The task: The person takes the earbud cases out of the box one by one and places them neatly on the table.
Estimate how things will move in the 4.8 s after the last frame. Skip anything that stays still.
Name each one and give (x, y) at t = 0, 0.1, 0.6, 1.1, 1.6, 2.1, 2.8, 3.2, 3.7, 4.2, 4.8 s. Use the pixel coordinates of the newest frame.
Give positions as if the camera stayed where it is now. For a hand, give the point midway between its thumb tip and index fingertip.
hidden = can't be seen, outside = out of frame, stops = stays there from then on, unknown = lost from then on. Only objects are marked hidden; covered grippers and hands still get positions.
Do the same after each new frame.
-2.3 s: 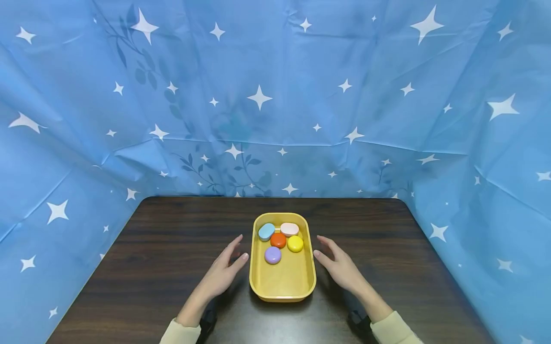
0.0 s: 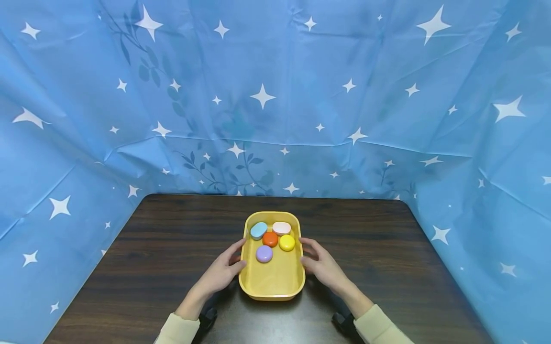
yellow plastic tray: (272, 255) (271, 255) (267, 255) (261, 255) stops
round purple earbud case: (264, 254) (264, 254) (259, 253) (255, 253) stops
round orange-red earbud case: (270, 239) (270, 239) (266, 238) (262, 237) stops
left hand: (250, 252) (249, 251) (244, 250) (238, 250) stops
right hand: (303, 250) (302, 250) (298, 248) (293, 248) (291, 248) (296, 242) (290, 235) (283, 234) (273, 234) (262, 241) (256, 248)

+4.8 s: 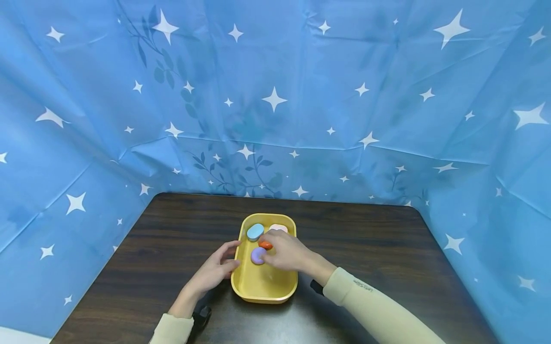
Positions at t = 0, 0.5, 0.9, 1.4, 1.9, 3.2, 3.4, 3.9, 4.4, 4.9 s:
round purple earbud case: (258, 256) (258, 256) (259, 257) (258, 260) (260, 266) (264, 261) (266, 259) (272, 255) (280, 248) (288, 244)
right hand: (264, 250) (259, 257) (257, 263) (257, 267) (259, 273) (265, 266) (266, 265) (272, 260) (279, 252) (286, 249)

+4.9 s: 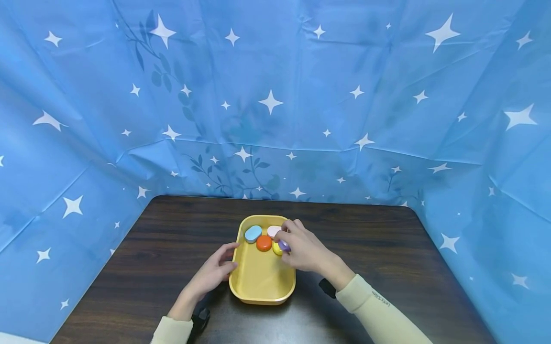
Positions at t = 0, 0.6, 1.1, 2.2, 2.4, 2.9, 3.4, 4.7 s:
round purple earbud case: (285, 245) (294, 238) (301, 234) (310, 233) (310, 235) (309, 238) stops
right hand: (283, 250) (292, 243) (299, 237) (308, 236) (309, 238) (308, 242) (308, 243) (309, 231)

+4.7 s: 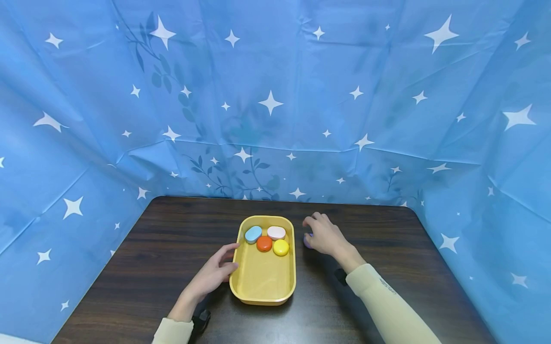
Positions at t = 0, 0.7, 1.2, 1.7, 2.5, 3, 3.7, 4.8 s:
right hand: (309, 232) (304, 230) (299, 231) (290, 235) (281, 239) (276, 241) (270, 244) (263, 250)

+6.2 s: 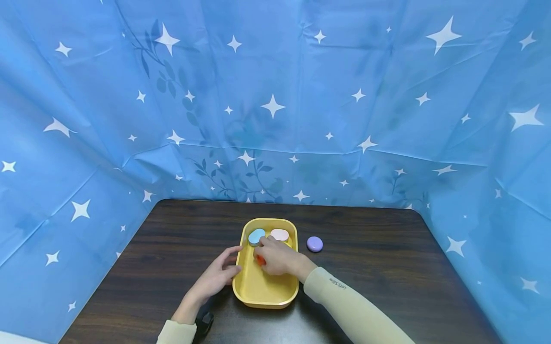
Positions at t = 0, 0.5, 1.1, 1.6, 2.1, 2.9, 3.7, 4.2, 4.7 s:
round orange-red earbud case: (262, 259) (262, 264) (265, 263) (267, 262) (271, 259) (277, 256) (293, 250) (302, 246) (308, 243)
right hand: (263, 265) (265, 271) (266, 270) (267, 268) (271, 265) (277, 262) (292, 256) (299, 250) (306, 248)

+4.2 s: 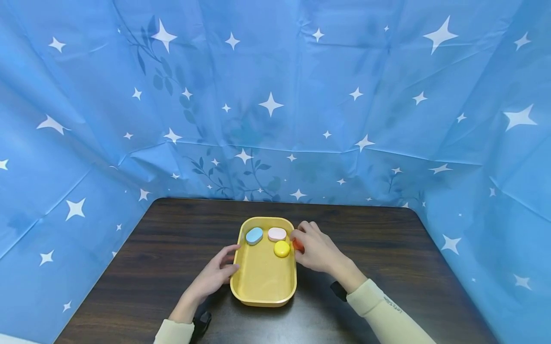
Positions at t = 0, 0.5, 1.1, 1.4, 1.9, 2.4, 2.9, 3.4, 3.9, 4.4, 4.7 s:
round orange-red earbud case: (300, 245) (306, 242) (313, 239) (316, 238) (323, 237) (324, 238) stops
right hand: (296, 249) (304, 246) (312, 243) (315, 242) (322, 242) (325, 243) (326, 244) (327, 245) (328, 243) (325, 236) (321, 234)

